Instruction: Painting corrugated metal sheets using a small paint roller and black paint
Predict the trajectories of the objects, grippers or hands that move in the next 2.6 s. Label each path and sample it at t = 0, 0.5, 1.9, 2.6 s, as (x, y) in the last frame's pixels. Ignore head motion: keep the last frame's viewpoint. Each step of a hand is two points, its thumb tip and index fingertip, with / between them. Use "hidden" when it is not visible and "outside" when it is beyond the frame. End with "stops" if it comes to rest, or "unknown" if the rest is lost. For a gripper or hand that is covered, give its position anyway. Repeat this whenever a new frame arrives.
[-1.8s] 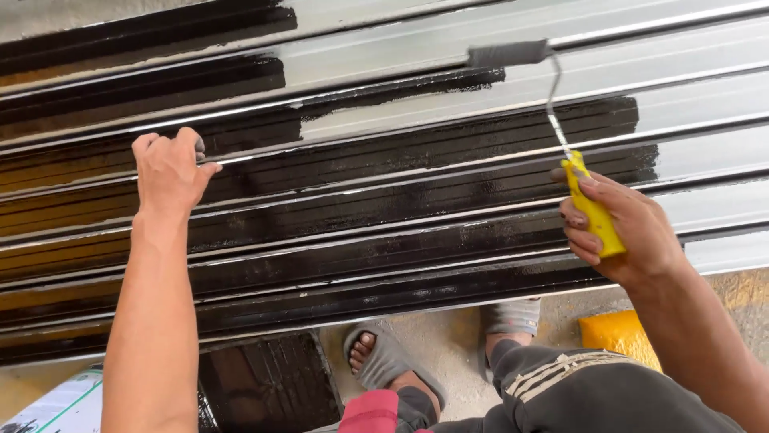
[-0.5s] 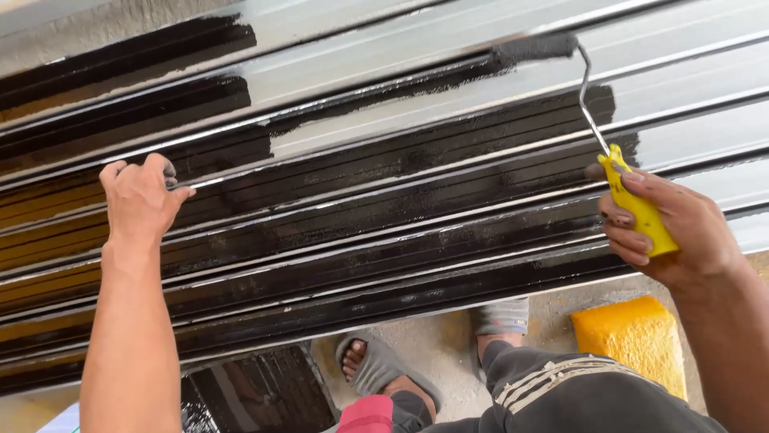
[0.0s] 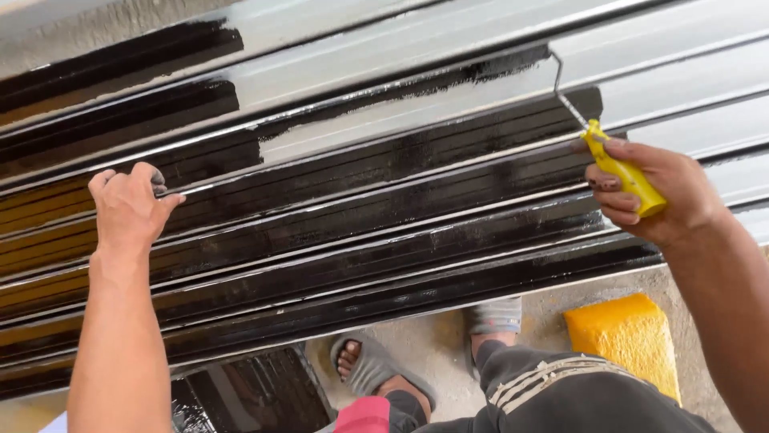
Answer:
small paint roller with yellow handle: (585, 125) (597, 126) (644, 128) (600, 82)
left hand: (188, 192)/(155, 188) (182, 201)/(155, 188) (184, 208)/(160, 193) (191, 209)/(166, 188)
right hand: (607, 148)/(586, 149) (623, 152)/(589, 150) (675, 151)/(635, 153) (640, 85)/(624, 97)

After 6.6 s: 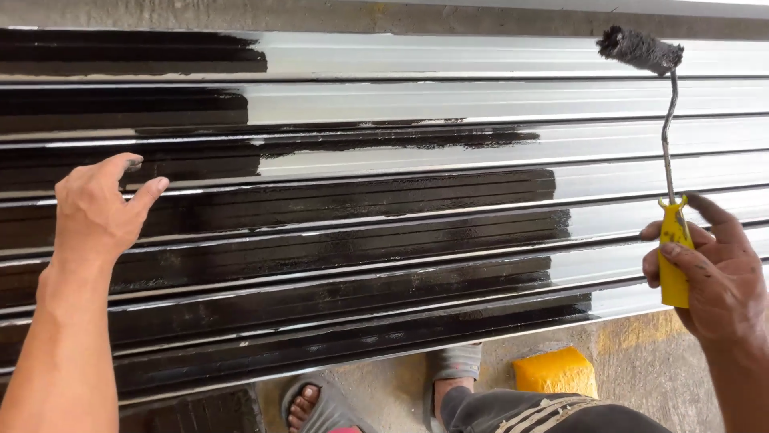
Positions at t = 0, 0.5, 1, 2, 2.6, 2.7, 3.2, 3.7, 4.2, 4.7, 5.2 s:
small paint roller with yellow handle: (670, 186) hidden hidden (266, 169) (284, 126) (283, 132) (322, 133) (352, 119) (307, 111) (341, 117) (400, 137)
left hand: (160, 183)/(135, 160) (154, 196)/(120, 176) (163, 205)/(138, 168) (164, 219)/(140, 182) (164, 221)/(140, 182) (162, 219)/(140, 181) (162, 224)/(139, 187) stops

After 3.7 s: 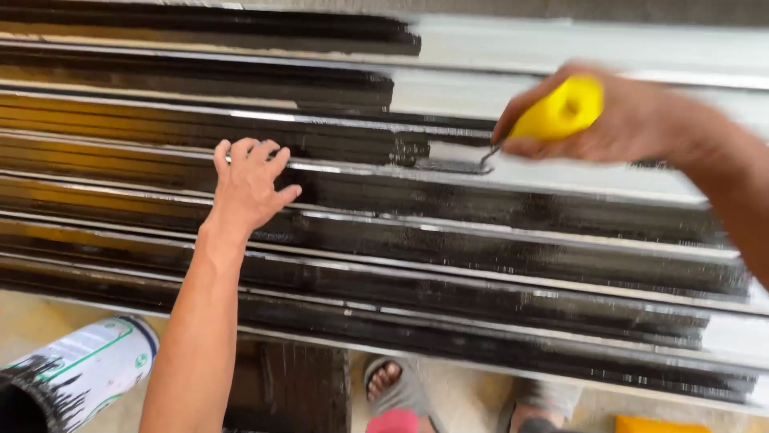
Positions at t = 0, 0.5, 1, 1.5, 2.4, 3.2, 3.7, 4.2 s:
small paint roller with yellow handle: (517, 133) (472, 121) (506, 131) (564, 160) (625, 160) (727, 170) (671, 199) (694, 178)
right hand: (513, 163)/(495, 150) (457, 141)/(461, 137) (509, 148)/(499, 136) (577, 182)/(554, 164) (646, 180)/(615, 163) outside (689, 223)/(671, 201) (707, 189)/(691, 179)

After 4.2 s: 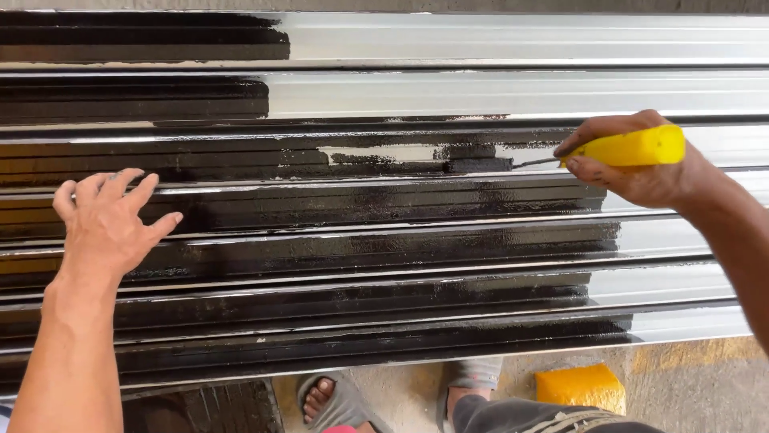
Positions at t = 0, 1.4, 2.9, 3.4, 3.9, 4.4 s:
small paint roller with yellow handle: (561, 159) (653, 144) (644, 186) (647, 186) (601, 174) (558, 193)
left hand: (178, 223)/(156, 185) (168, 221)/(147, 188) (178, 199)/(153, 171) (177, 204)/(159, 176) stops
right hand: (572, 168)/(560, 160) (661, 144)/(646, 136) (649, 211)/(653, 192) (652, 202)/(650, 187) (605, 201)/(602, 183) (557, 218)/(555, 200)

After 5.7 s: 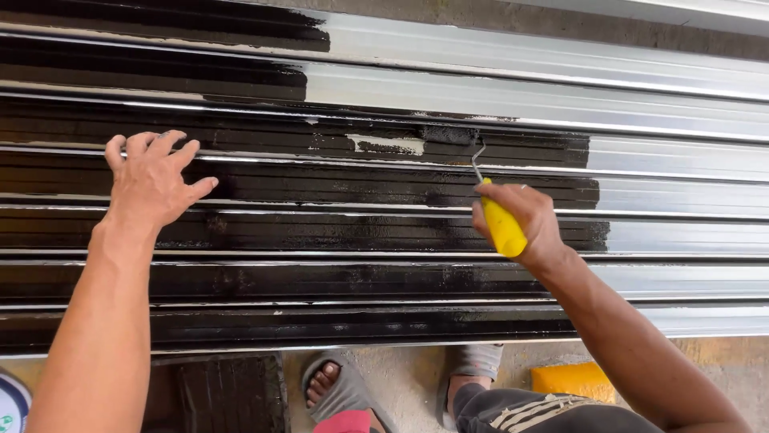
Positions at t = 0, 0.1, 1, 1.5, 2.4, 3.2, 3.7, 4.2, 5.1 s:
small paint roller with yellow handle: (484, 182) (480, 188) (409, 168) (363, 191) (286, 154) (335, 149) (625, 181) (636, 198) (653, 200)
left hand: (214, 184)/(197, 152) (214, 182)/(197, 151) (215, 180)/(199, 149) (217, 182)/(202, 151) (223, 181)/(206, 155) (217, 180)/(204, 152) (201, 163)/(182, 128) (176, 170)/(152, 138) (170, 191)/(152, 163)
right hand: (474, 213)/(476, 195) (467, 223)/(471, 204) (399, 194)/(401, 178) (351, 203)/(352, 190) (276, 167)/(288, 161) (331, 151)/(328, 153) (711, 182)/(675, 180) (682, 193)/(663, 195) (701, 207)/(699, 203)

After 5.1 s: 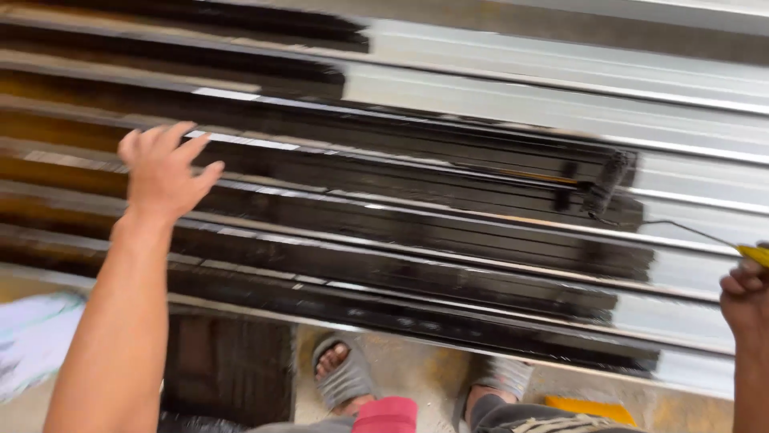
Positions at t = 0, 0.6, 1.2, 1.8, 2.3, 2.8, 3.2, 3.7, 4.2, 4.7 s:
small paint roller with yellow handle: (703, 235) (381, 168) (225, 80) (230, 331) (188, 387) (207, 370) (222, 362) (306, 196) (380, 68) (323, 116)
left hand: (217, 166)/(206, 141) (234, 339)/(228, 312) (222, 374)/(227, 347) (335, 406)/(358, 380) (307, 421)/(337, 392) (331, 407)/(348, 386) (354, 396)/(367, 381) (356, 385)/(369, 374) (370, 386)/(381, 375) (364, 380)/(376, 370)
right hand: (761, 248)/(759, 244) (408, 152)/(410, 159) (258, 98)/(255, 63) (273, 342)/(250, 332) (215, 397)/(207, 373) (241, 379)/(228, 369) (267, 365)/(243, 358) (362, 254)/(334, 241) (396, 104)/(392, 77) (329, 138)/(324, 113)

